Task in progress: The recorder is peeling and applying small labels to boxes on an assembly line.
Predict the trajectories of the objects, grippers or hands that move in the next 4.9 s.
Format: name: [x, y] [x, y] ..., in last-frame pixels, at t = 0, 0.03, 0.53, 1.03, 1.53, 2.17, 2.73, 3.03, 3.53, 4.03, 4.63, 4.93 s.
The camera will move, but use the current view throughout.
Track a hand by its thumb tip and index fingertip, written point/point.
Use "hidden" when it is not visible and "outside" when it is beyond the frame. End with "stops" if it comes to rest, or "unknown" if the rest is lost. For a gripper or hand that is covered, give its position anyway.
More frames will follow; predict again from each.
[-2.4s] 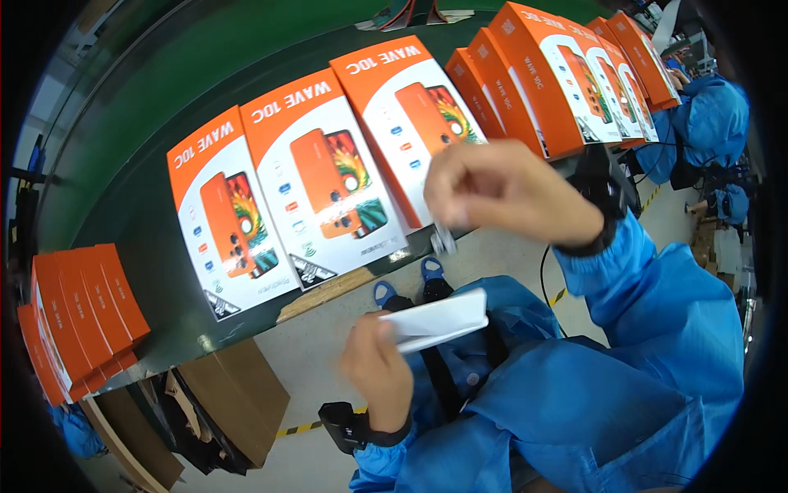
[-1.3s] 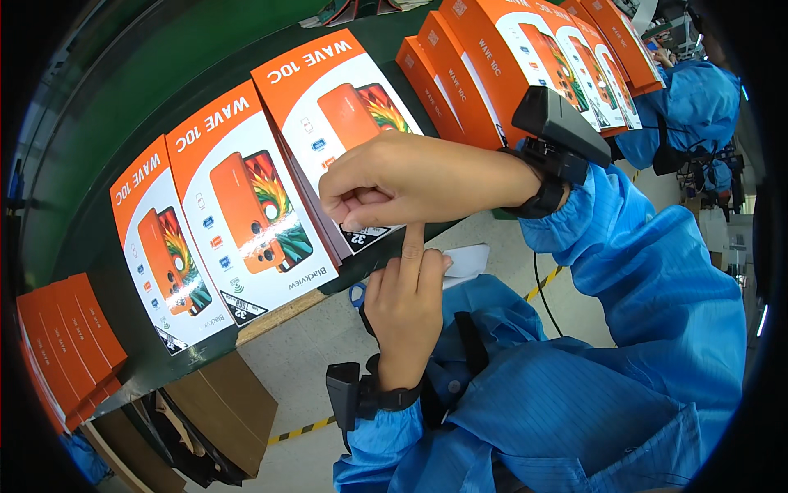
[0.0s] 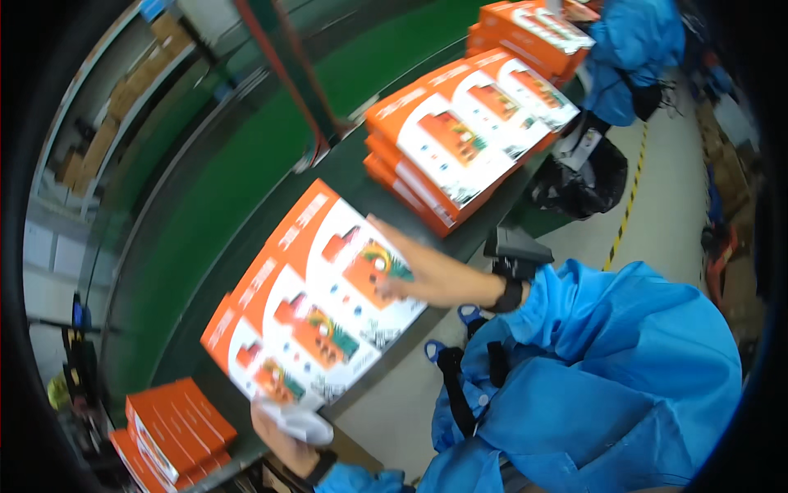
row of three orange phone boxes: [314, 318] [313, 315] [488, 97] [483, 90] stops
blank white backing sheet: [298, 422] [298, 428] [471, 186] [412, 298] [337, 399] outside hidden hidden hidden hidden hidden [254, 468]
left hand: [259, 397]/[267, 382] [259, 406]/[266, 391] [411, 163]/[406, 147] [353, 319]/[358, 313] [345, 405]/[352, 390] outside [311, 437]/[316, 429] [319, 421]/[321, 412] [319, 405]/[322, 398] [323, 400]/[327, 392] [327, 414]/[331, 406] [283, 478]/[282, 466]
right hand: [385, 277]/[382, 214] [392, 278]/[388, 207] [560, 90]/[546, 62] [520, 235]/[488, 172] [393, 361]/[368, 353] [320, 372]/[313, 367] [43, 341]/[43, 324] unknown

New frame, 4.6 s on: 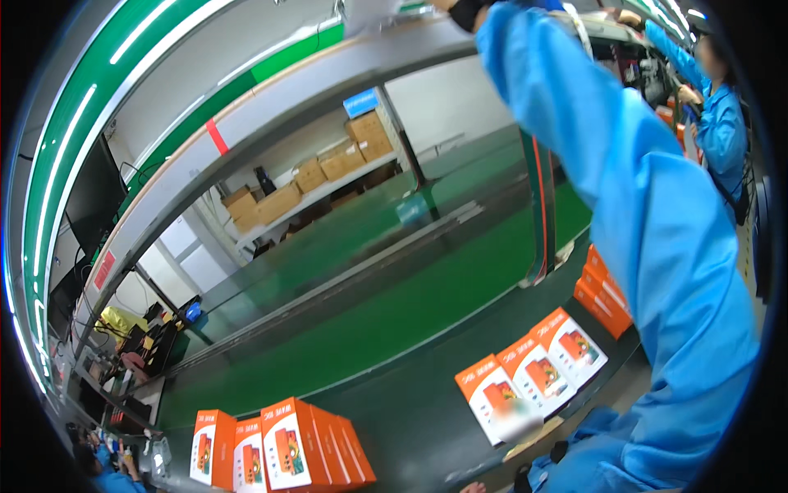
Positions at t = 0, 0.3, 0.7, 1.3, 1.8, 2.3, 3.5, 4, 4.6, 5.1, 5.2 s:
sheet of black triangular labels: [372, 15] [415, 207] [541, 466] [523, 461] [499, 473] [495, 488] [506, 486] [515, 481] [518, 475] [510, 467] [521, 463]
black triangular label: hidden hidden hidden hidden hidden hidden [488, 465] [502, 453] [500, 452] [491, 436] [488, 435]
left hand: [470, 486]/[474, 481] outside/[467, 486] [532, 465]/[510, 456] [520, 465]/[515, 461] [484, 483]/[482, 481] [485, 489]/[484, 488] [484, 482]/[494, 486] [484, 479]/[497, 483] [490, 475]/[502, 479] [527, 456]/[525, 462] [536, 447]/[530, 453]
right hand: outside [518, 183]/[508, 175] [578, 437]/[570, 442] [527, 456]/[514, 446] [505, 463]/[495, 449] [496, 484]/[488, 472] [499, 478]/[494, 473] [506, 477]/[501, 473] [506, 473]/[501, 468] [491, 434]/[494, 430] [489, 433]/[491, 430]

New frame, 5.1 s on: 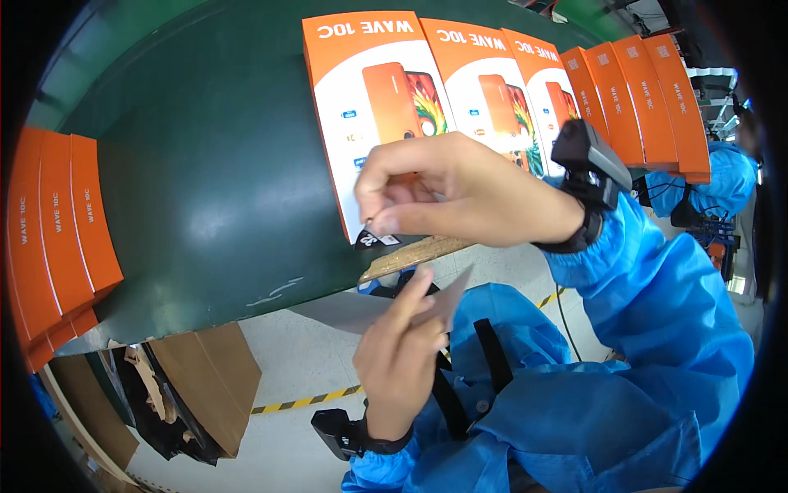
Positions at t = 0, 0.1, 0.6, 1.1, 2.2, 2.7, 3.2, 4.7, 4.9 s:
sheet of black triangular labels: [376, 308] [397, 304] [415, 287] [417, 283] [423, 281] [424, 282] [421, 283] [432, 306] [469, 285]
black triangular label: [373, 238] [362, 228] [365, 232] [360, 234] [364, 231] [362, 232] [361, 225] [339, 231] [339, 231]
black triangular label: hidden hidden hidden hidden hidden hidden hidden [516, 268] [516, 204]
left hand: [437, 320]/[425, 329] [456, 301]/[439, 311] [451, 280]/[432, 295] [448, 282]/[432, 295] [446, 278]/[431, 297] [443, 280]/[430, 291] [442, 282]/[430, 294] [421, 313]/[412, 309] [501, 301]/[495, 291]
right hand: [378, 232]/[386, 221] [368, 225]/[374, 216] [369, 220]/[369, 217] [367, 218]/[373, 216] [365, 223]/[367, 215] [370, 218]/[374, 214] [360, 228]/[364, 191] [520, 284]/[518, 264] [521, 199]/[516, 191]

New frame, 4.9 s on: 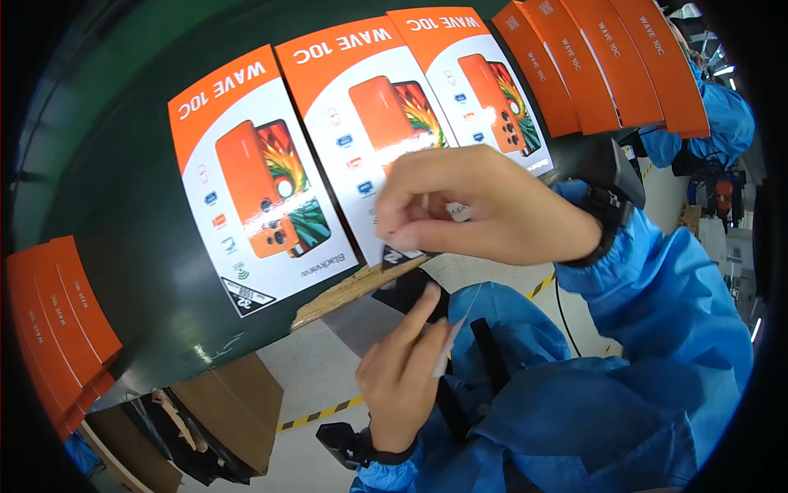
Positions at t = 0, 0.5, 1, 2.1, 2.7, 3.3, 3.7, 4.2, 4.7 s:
sheet of black triangular labels: [400, 323] [419, 296] [423, 296] [379, 344] [371, 351] [490, 272] [510, 246] stops
black triangular label: [396, 256] [370, 261] [370, 262] [673, 99] stops
black triangular label: hidden hidden hidden hidden [415, 326] [428, 222] [413, 226] [414, 224] [408, 229]
left hand: [440, 335]/[430, 326] [457, 290]/[450, 280] [459, 287]/[448, 281] [392, 372]/[357, 345] [386, 355]/[352, 343] [503, 284]/[499, 291] [498, 256]/[499, 267] [495, 258]/[495, 265] [494, 264]/[493, 266]
right hand: [406, 246]/[402, 235] [383, 246]/[386, 234] [387, 245]/[386, 234] [433, 351]/[417, 323] [428, 352]/[413, 342] [493, 195]/[489, 183] [495, 186]/[492, 180] [483, 187]/[480, 178] [480, 211]/[475, 188]

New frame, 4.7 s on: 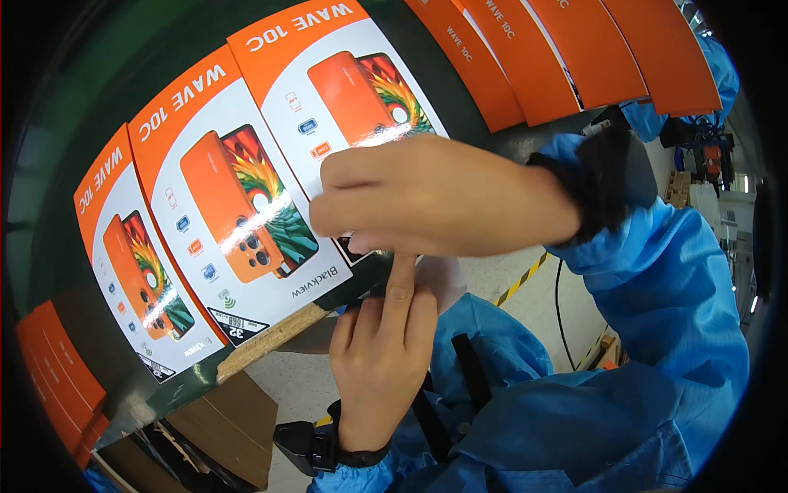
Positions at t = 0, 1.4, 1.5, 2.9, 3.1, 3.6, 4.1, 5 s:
row of three orange phone boxes: [234, 195] [229, 187] [220, 202] outside [594, 7] [614, 0] outside outside
sheet of black triangular labels: [425, 286] [184, 348] [178, 350] [465, 182] [466, 202] [491, 211] [521, 206] [477, 154]
stack of orange phone boxes: [532, 57] [532, 57] [532, 57] [545, 90] [556, 100] [578, 88] [592, 85] [557, 5]
black triangular label: [355, 250] [700, 65] [700, 65] [700, 65] [700, 65] [700, 65] [700, 65] hidden
left hand: [413, 304]/[407, 311] [146, 323]/[134, 280] [141, 338]/[127, 291] [405, 51]/[412, 53] [410, 48]/[415, 54] [447, 53]/[445, 63] [514, 87]/[479, 75] [393, 94]/[403, 80]
right hand: [362, 258]/[344, 234] [433, 157]/[428, 76] [436, 158]/[436, 63] [599, 91]/[571, 84] [598, 87]/[568, 83] [613, 104]/[592, 99] [604, 72]/[574, 60] [578, 100]/[557, 88]

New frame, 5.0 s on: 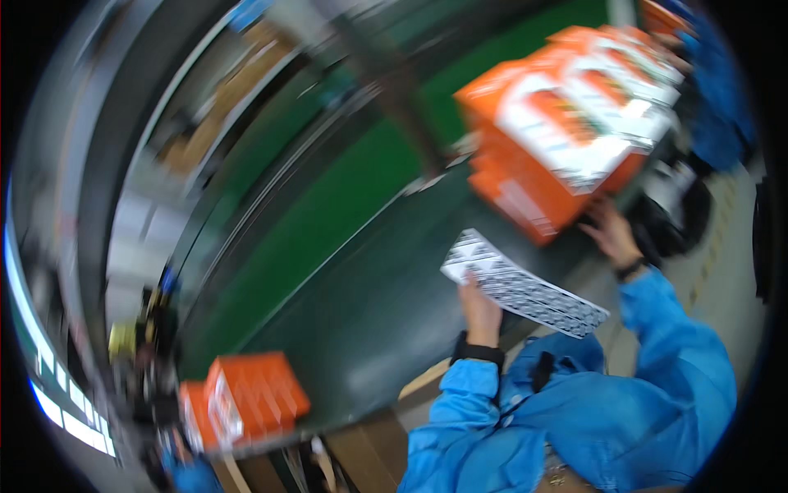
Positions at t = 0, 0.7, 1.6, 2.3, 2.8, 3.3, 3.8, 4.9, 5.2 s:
sheet of black triangular labels: [520, 288] [297, 466] hidden hidden hidden [313, 462] [298, 430] [312, 423] [321, 424]
uneven stack of orange phone boxes: [238, 395] [238, 395] [244, 396] [379, 305] [314, 343] [292, 358] stops
black triangular label: hidden hidden hidden hidden hidden hidden hidden [310, 439] [338, 449]
left hand: [465, 271]/[473, 257] [261, 477]/[263, 469] unknown
right hand: [603, 204]/[593, 194] [366, 371]/[364, 368] [299, 362]/[305, 349] [472, 273]/[463, 266] [406, 306]/[403, 294] [400, 419]/[380, 409] [325, 464]/[301, 448] [321, 447]/[307, 442] [343, 456]/[327, 451]

